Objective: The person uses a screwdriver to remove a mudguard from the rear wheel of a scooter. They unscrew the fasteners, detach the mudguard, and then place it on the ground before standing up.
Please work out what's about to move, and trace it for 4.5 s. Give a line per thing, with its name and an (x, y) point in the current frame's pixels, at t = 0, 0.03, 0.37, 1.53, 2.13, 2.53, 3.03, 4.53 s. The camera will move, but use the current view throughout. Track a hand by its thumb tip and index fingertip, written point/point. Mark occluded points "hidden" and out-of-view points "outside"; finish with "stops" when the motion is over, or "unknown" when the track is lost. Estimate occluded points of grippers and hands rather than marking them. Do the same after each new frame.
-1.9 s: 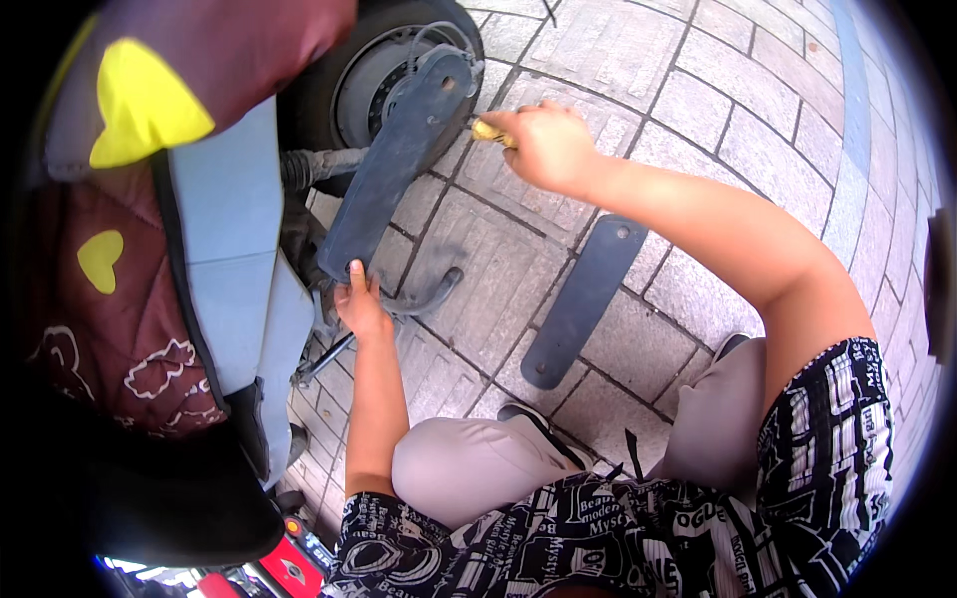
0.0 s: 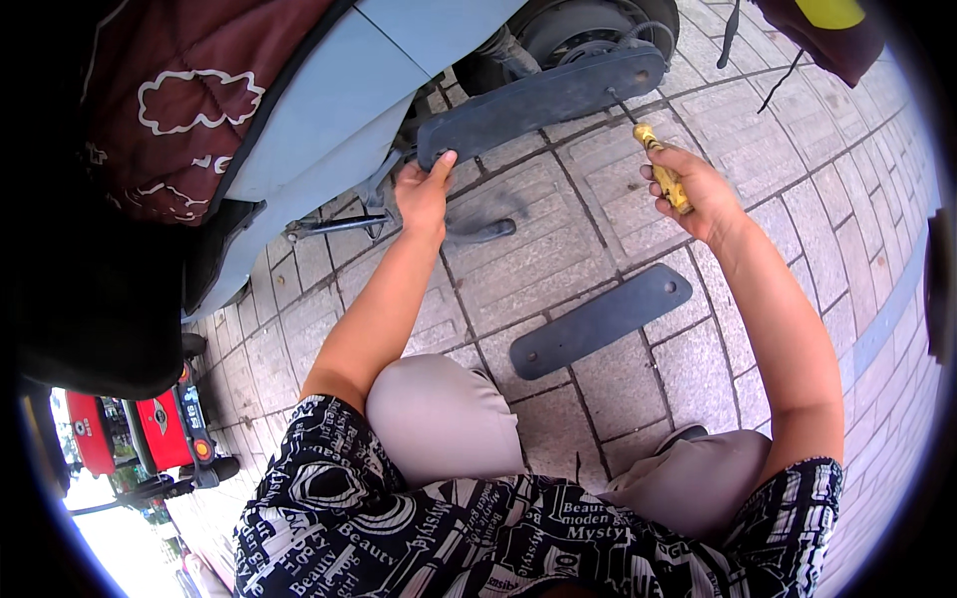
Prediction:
yellow-handled screwdriver: (658, 164) (657, 164) (651, 165) (637, 145) (635, 133) (630, 133) (643, 145) (646, 163)
right hand: (653, 152)/(647, 155) (652, 153)/(645, 154) (643, 155)/(638, 151) (632, 156)/(624, 149) (631, 138)/(625, 160) (629, 153)/(627, 139) (641, 158)/(640, 129) (639, 154)/(631, 158)

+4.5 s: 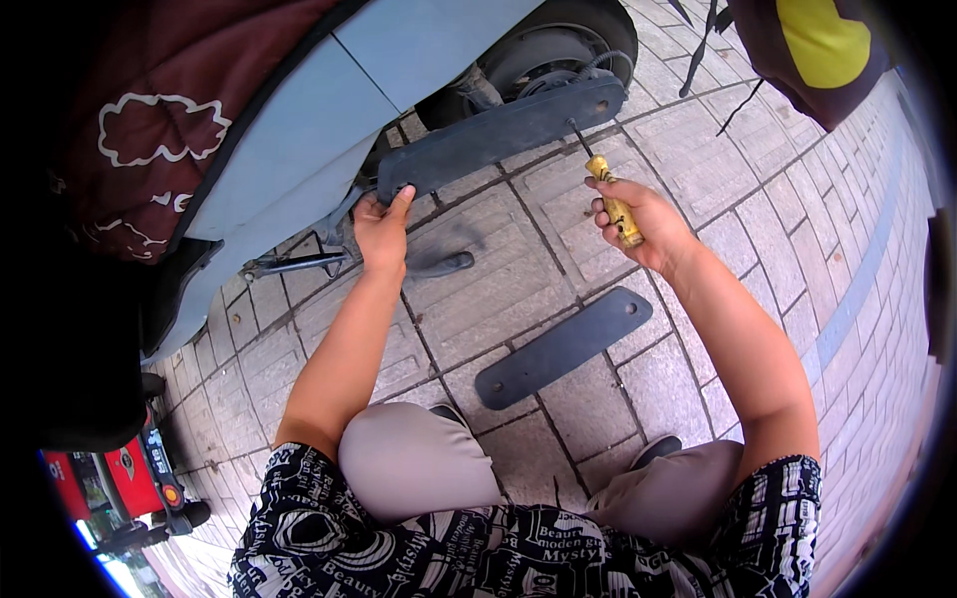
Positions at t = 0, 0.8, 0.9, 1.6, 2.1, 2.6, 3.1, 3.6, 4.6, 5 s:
left hand: (408, 190)/(397, 188) (444, 206)/(391, 179) (457, 200)/(413, 155) (448, 173)/(439, 117) (431, 194)/(416, 174) (471, 185)/(471, 181) (469, 175)/(466, 170) (464, 173)/(457, 170) stops

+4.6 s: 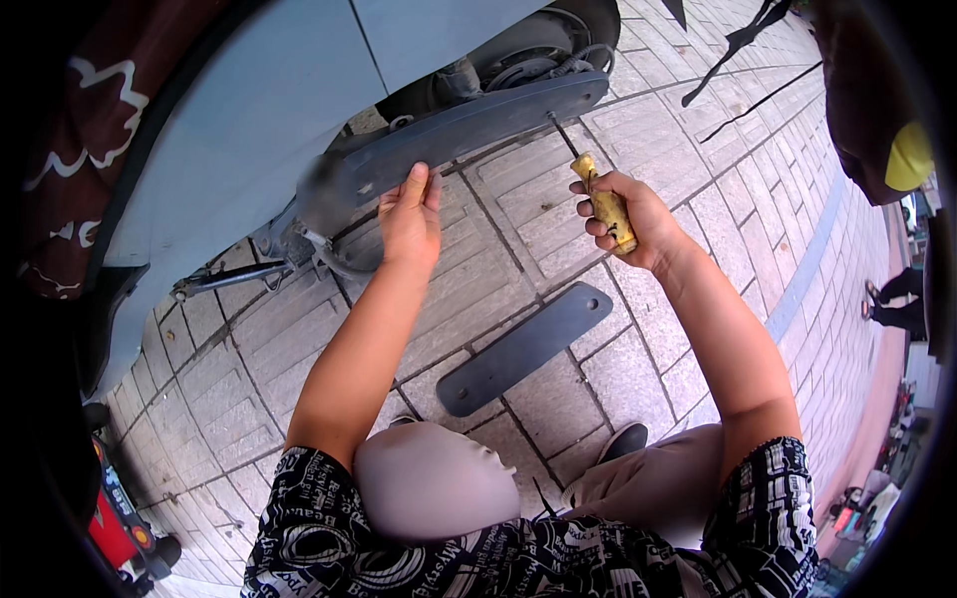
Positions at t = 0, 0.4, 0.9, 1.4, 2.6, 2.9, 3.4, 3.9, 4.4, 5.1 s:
yellow-handled screwdriver: (597, 191) (597, 191) (594, 171) (598, 190) (599, 173) (594, 170) (598, 190) (584, 172) (587, 166) (589, 176)
right hand: (594, 181)/(575, 191) (595, 182)/(579, 187) (597, 193)/(604, 172) (603, 186)/(580, 181) (606, 199)/(605, 156) (590, 202)/(596, 171) (598, 185)/(582, 180) (585, 192)/(577, 179) (594, 202)/(601, 160) (584, 195)/(582, 176)

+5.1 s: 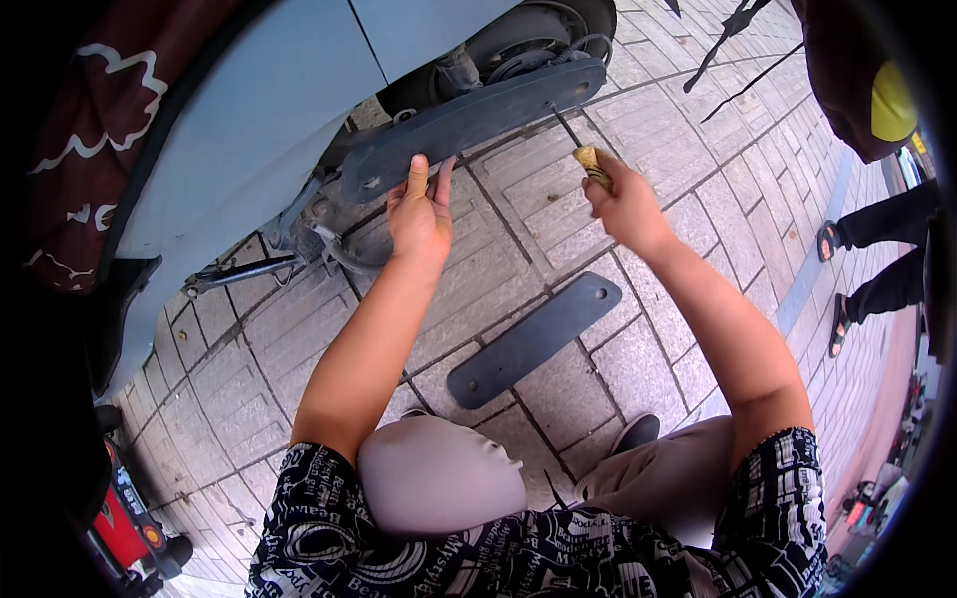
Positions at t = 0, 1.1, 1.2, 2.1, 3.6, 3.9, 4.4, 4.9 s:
yellow-handled screwdriver: (591, 163) (594, 178) (591, 156) (599, 181) (602, 168) (602, 161) (607, 165) (572, 136)
right hand: (587, 181)/(584, 163) (594, 172)/(581, 167) (595, 181)/(595, 157) (590, 183)/(577, 170) (596, 181)/(595, 165) (598, 180)/(602, 156) (607, 187)/(617, 168) (558, 119)/(561, 128)

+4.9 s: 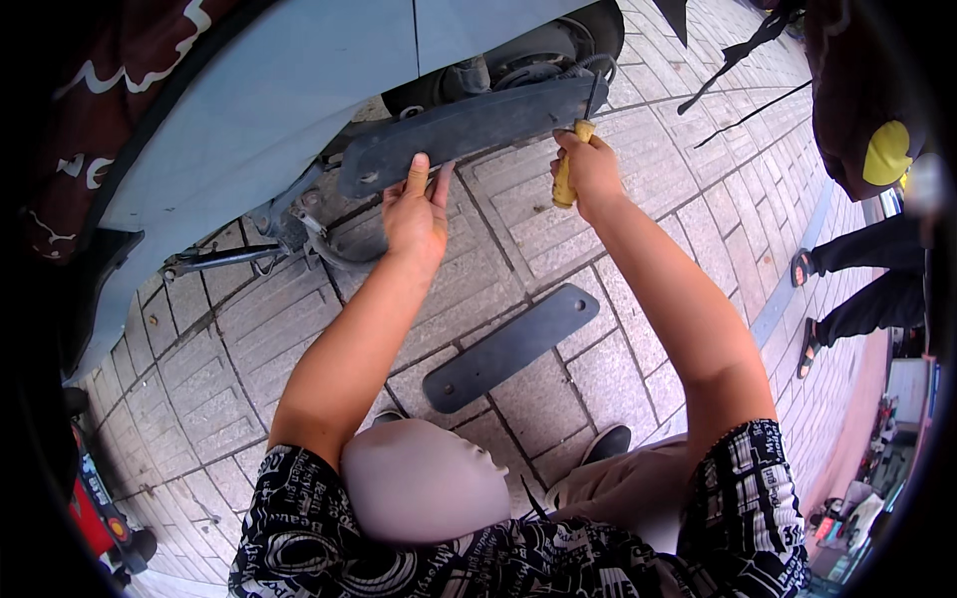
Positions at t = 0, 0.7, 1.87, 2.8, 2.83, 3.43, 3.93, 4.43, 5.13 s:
yellow-handled screwdriver: (573, 151) (575, 145) (526, 378) stops
long dark gray mudguard panel: (473, 123) (472, 125) (464, 128) (450, 131) (450, 131) (452, 131) (452, 131) (453, 137) (464, 160)
left hand: (420, 157)/(416, 156) (422, 156)/(417, 154) (425, 156)/(421, 153) (431, 160)/(430, 151) (431, 160)/(429, 151) (432, 160)/(431, 150) (431, 157)/(430, 147) (431, 159)/(427, 147) (435, 173)/(424, 151)
right hand: (559, 132)/(560, 142) (550, 131)/(562, 127) (473, 178)/(463, 150) (442, 146)/(422, 120) (441, 147)/(421, 120) (442, 147)/(428, 126) (442, 148)/(428, 120) (442, 151)/(431, 125) (460, 172)/(447, 165)

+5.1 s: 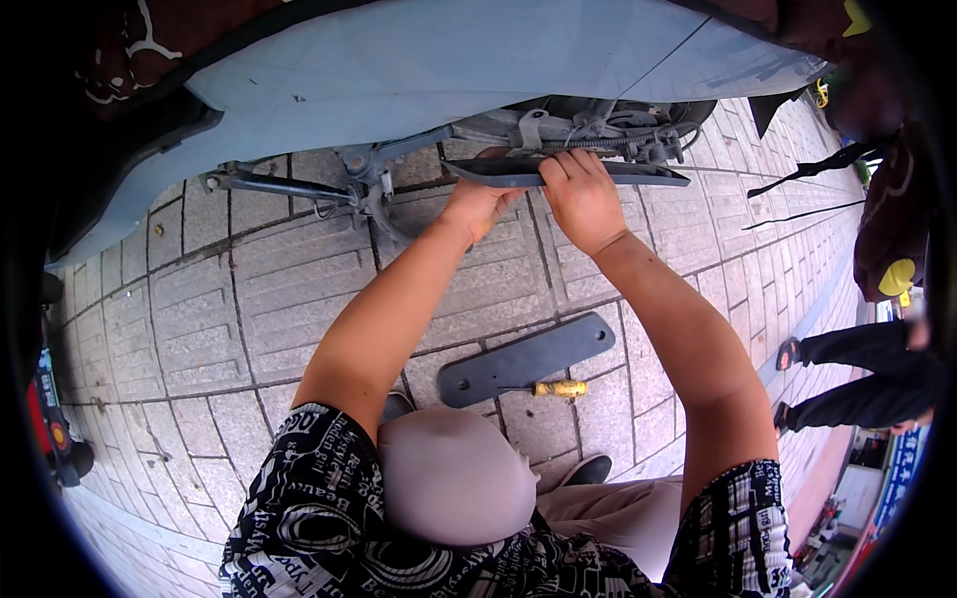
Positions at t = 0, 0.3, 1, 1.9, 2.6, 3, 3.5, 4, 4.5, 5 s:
yellow-handled screwdriver: (553, 389) (553, 389) (553, 389) (553, 389) (553, 389) (553, 389) (551, 405) (555, 390) (510, 343) (472, 330)
long dark gray mudguard panel: (556, 173) (555, 173) (547, 159) (496, 273) (478, 277) (474, 279) (453, 260) (459, 259) (461, 275) (458, 277)
left hand: (521, 175)/(513, 150) (521, 176)/(511, 150) (518, 173)/(521, 164) (458, 271)/(452, 263) (431, 283)/(430, 284) (422, 285)/(425, 284) (395, 278)/(402, 277) (401, 281)/(408, 282) (423, 296)/(423, 296) (429, 302)/(425, 299)
right hand: (555, 183)/(547, 173) (555, 181)/(549, 169) (543, 168)/(544, 136) (605, 314)/(603, 302) (551, 411)/(552, 395) (573, 376)/(578, 374) (540, 421)/(546, 403) (551, 409)/(551, 386) (509, 360)/(515, 335) (487, 345)/(489, 318)

